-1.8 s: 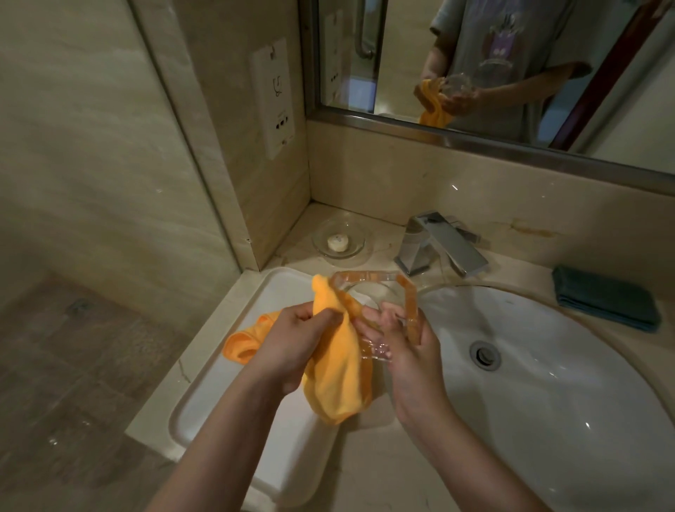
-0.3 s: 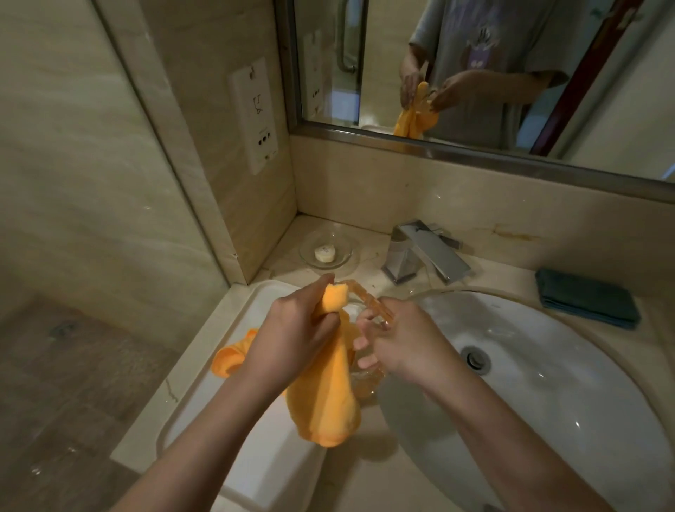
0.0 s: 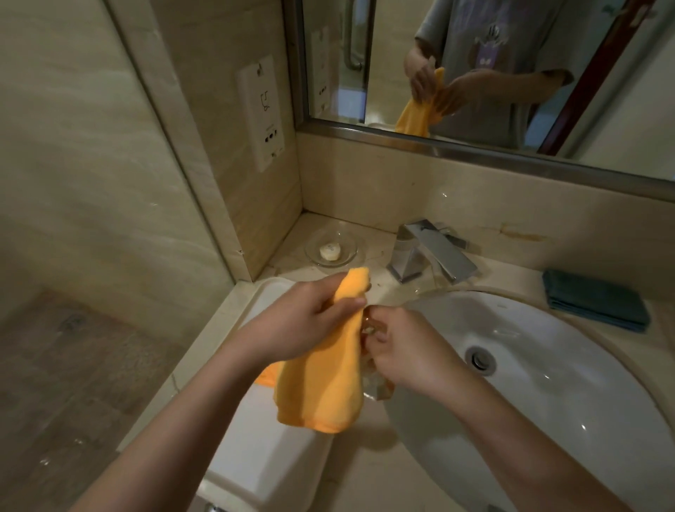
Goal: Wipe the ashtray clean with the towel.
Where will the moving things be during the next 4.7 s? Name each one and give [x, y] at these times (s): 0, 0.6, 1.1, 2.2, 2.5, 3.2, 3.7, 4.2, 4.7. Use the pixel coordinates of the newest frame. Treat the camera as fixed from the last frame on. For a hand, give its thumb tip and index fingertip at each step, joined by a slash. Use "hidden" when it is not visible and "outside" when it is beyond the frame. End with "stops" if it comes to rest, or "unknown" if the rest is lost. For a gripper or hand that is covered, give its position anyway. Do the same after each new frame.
orange towel: [325, 367] [320, 358] [309, 330] [302, 386] [310, 387] [327, 387] [324, 357] [331, 326] [344, 332]
clear glass ashtray: [373, 364] [351, 306] [353, 315] [337, 336] [349, 338] [354, 320] [360, 323] [365, 322] [371, 322]
left hand: [367, 295]/[369, 293] [324, 284]/[348, 306] [298, 243]/[332, 255] [312, 321]/[335, 339] [321, 318]/[339, 337] [338, 297]/[334, 260] [338, 256]/[322, 245] [358, 350]/[360, 303] [344, 283]/[343, 255]
right hand: [361, 331]/[348, 334] [364, 307]/[346, 291] [381, 309]/[347, 300] [339, 348]/[325, 319] [361, 323]/[332, 318] [333, 331]/[324, 321] [346, 334]/[336, 309] [366, 319]/[343, 309] [355, 332]/[347, 304]

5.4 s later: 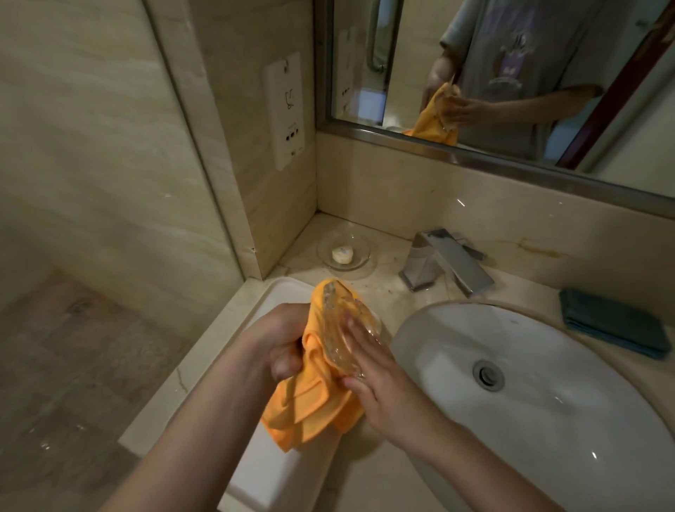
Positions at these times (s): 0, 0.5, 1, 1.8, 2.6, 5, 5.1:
orange towel: [314, 375] [315, 380] [311, 372] [321, 357] [322, 361] hidden hidden
clear glass ashtray: [348, 329] [362, 327] [351, 325] [379, 323] [380, 340] hidden [375, 320]
left hand: [356, 327]/[363, 337] [347, 318]/[343, 334] [320, 324]/[322, 323] [329, 308]/[343, 292] [327, 337]/[341, 317] unknown
right hand: [336, 370]/[355, 311] [368, 375]/[335, 322] [336, 362]/[369, 254] [367, 301]/[362, 291] [378, 329]/[363, 308] unknown

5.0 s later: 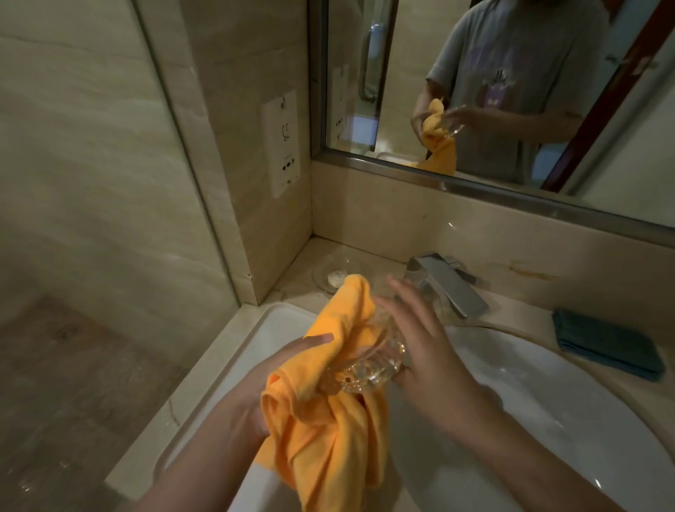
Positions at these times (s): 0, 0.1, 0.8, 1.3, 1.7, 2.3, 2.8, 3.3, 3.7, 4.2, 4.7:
orange towel: hidden hidden [341, 377] [306, 347] [348, 337] [307, 372] [315, 367] [322, 322] [321, 359] [313, 370] [284, 369]
clear glass ashtray: hidden [372, 348] [371, 337] [370, 328] [369, 318] [352, 337] [348, 329] [343, 303] [355, 342] [417, 323] outside

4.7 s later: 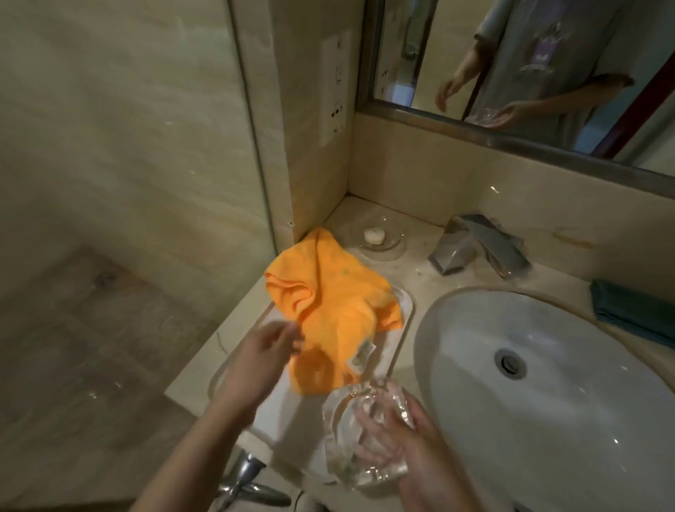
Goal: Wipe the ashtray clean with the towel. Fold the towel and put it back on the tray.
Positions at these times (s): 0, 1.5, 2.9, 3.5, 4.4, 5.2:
orange towel: [332, 306] [338, 296] [374, 320] [348, 239] [315, 212] [369, 193]
clear glass ashtray: [366, 435] [301, 406] [297, 411] stops
left hand: [295, 324]/[307, 337] [267, 383]/[280, 393] [316, 225]/[322, 215] [398, 124]/[368, 33] [268, 43]/[266, 42] [297, 32]/outside
right hand: [375, 403]/[373, 384] [373, 332]/[384, 349] [383, 318]/[400, 288] [353, 146]/[344, 147] [361, 183]/[355, 182] [467, 105]/[450, 83]

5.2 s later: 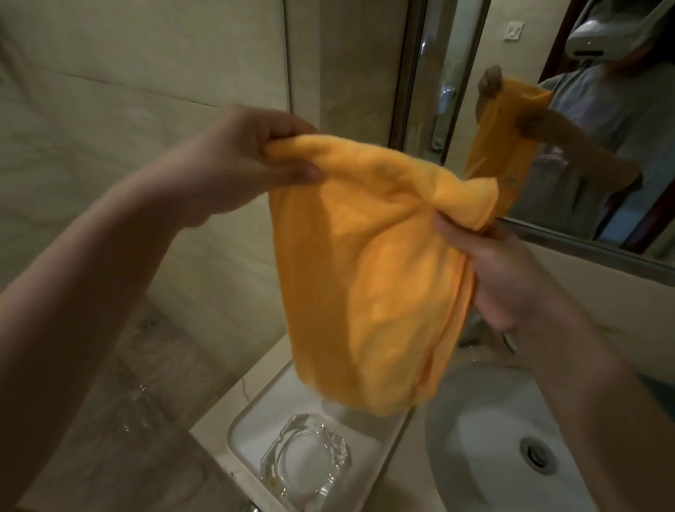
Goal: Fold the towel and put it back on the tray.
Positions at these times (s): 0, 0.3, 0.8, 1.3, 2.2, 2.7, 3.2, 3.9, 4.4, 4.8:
orange towel: [369, 269] [360, 344] [365, 374] [363, 392] [352, 375] [359, 373] stops
left hand: [327, 174]/[335, 146] [344, 219]/[347, 214] [335, 314]/[342, 310] [326, 396]/[327, 378] [310, 364]/[301, 359] [304, 359]/[301, 342] [337, 396]/[326, 356] [277, 448]/[278, 465] [275, 440]/[277, 452] [279, 467]/[273, 469]
right hand: [436, 216]/[431, 198] [406, 274]/[397, 277] [423, 364]/[408, 337] [413, 403]/[406, 377] [367, 410]/[377, 407] [390, 391]/[413, 363] [362, 410]/[378, 375] [332, 476]/[331, 470] [334, 478]/[334, 457] [322, 480]/[341, 450]

